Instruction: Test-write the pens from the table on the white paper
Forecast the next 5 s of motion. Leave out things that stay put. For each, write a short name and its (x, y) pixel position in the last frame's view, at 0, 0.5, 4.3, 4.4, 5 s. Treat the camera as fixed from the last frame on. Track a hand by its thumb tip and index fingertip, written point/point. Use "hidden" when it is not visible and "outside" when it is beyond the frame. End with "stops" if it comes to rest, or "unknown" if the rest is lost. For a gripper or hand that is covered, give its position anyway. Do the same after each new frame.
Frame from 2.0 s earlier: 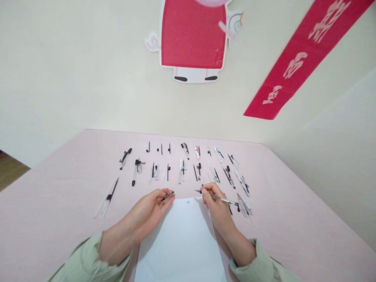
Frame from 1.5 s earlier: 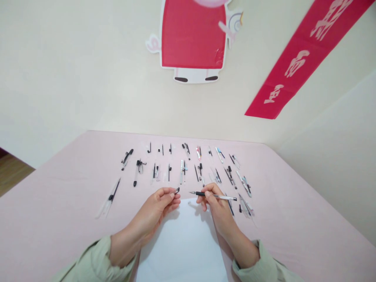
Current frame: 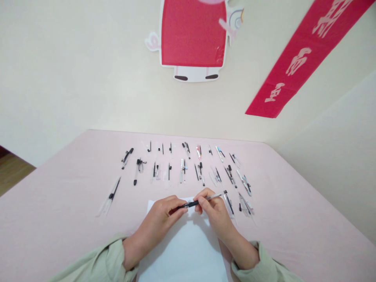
clear pen with black grip: (206, 200) (205, 199) (262, 155) stops
pen cap with black clip: (184, 206) (184, 206) (256, 149) stops
right hand: (198, 196)/(195, 203) (198, 195)/(194, 202) (237, 165)/(235, 165) (242, 164)/(240, 164) (244, 164)/(242, 164)

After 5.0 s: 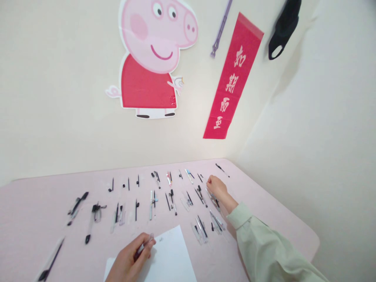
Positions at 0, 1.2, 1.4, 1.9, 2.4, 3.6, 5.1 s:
clear pen barrel with gray clip: (143, 246) (141, 245) (144, 246) (142, 238) (139, 236) stops
left hand: (155, 242)/(152, 255) (146, 246)/(151, 237) (142, 249)/(149, 238) (143, 240)/(142, 238) (147, 237)/(144, 234) (145, 237)/(145, 235) (147, 235)/(148, 232)
right hand: (210, 183)/(209, 183) (164, 266)/(165, 260) (164, 270)/(166, 260) (166, 269)/(167, 259) (206, 175)/(205, 177) (201, 174)/(202, 174) (159, 230)/(157, 231)

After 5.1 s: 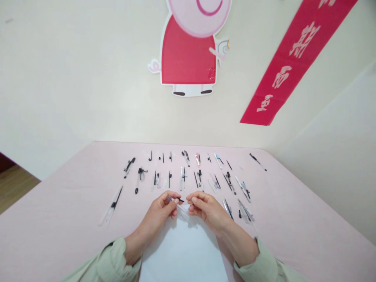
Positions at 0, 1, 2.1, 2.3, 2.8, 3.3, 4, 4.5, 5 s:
right hand: (191, 198)/(188, 199) (188, 200)/(192, 200) (189, 200)/(189, 200) (188, 202)/(186, 200) (187, 203)/(182, 201) (187, 202)/(190, 203) (187, 200)/(189, 207) (187, 204)/(187, 207) (187, 206)/(185, 206)

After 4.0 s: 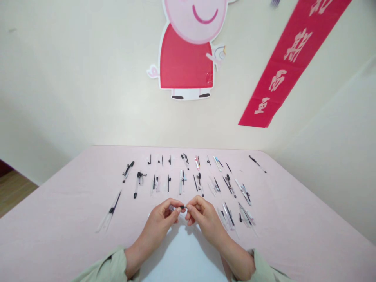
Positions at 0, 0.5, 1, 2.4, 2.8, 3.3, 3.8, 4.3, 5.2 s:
clear pen barrel with gray clip: (175, 208) (174, 209) (173, 209) (169, 164) (171, 162) (173, 163) (170, 163) (170, 163) (164, 155)
small black pen plunger: (183, 208) (183, 208) (182, 208) (188, 166) (182, 163) (181, 164) (181, 166) (179, 165) (182, 160)
left hand: (183, 209)/(183, 208) (182, 210)/(184, 208) (182, 209)/(179, 209) (173, 164)/(173, 162) (175, 161)/(176, 159) (180, 164)/(182, 163) (179, 165)/(177, 166) (178, 164)/(178, 164) (168, 155)/(168, 154)
right hand: (186, 204)/(188, 211) (186, 208)/(187, 211) (186, 210)/(185, 210) (191, 165)/(190, 167) (182, 165)/(176, 165) (181, 167)/(176, 171) (181, 169)/(179, 162) (180, 166)/(179, 167) (184, 161)/(184, 163)

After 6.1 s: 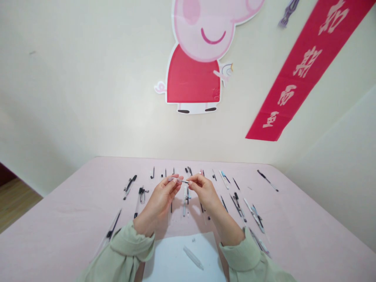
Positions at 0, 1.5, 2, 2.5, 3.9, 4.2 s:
white sheet of paper: (184, 266) hidden (184, 258) (185, 253) (186, 248) (186, 248)
clear pen barrel with gray clip: (175, 179) (187, 176) (187, 176) (187, 176) (184, 189) (183, 185)
right hand: (188, 183)/(187, 182) (203, 173)/(200, 171) (203, 173)/(201, 170) (203, 173)/(200, 170) (197, 186)/(195, 184) (196, 185)/(194, 183)

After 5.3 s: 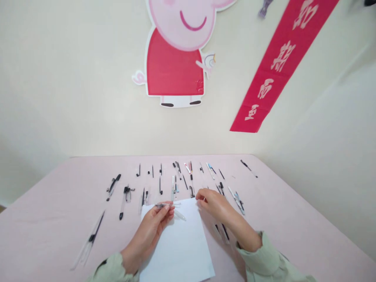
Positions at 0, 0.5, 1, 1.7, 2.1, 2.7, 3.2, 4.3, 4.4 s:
clear pen barrel with gray clip: (166, 205) (167, 204) (165, 204) (162, 204) (160, 204) (160, 205) (153, 195) (152, 192) (151, 192)
frosted pen grip section: (180, 215) (180, 215) (180, 215) (180, 215) (180, 215) (180, 215) (180, 215) (197, 194) (197, 193)
black ink refill: (222, 174) (223, 174) (208, 168) (190, 197) (177, 200) (176, 201) (172, 193) (170, 192) (168, 191)
left hand: (170, 205)/(171, 204) (170, 205)/(172, 204) (168, 205)/(171, 204) (167, 203)/(169, 202) (168, 204)/(169, 201) (169, 203)/(170, 199) (161, 196)/(163, 193) (157, 191)/(158, 189) (157, 192)/(159, 190)
right hand: (203, 198)/(199, 200) (227, 179)/(226, 179) (207, 175)/(205, 171) (186, 194)/(181, 198) (185, 200)/(187, 196) (187, 198)/(188, 200) (189, 195)/(188, 192) (193, 192)/(190, 191) (193, 190)/(191, 191)

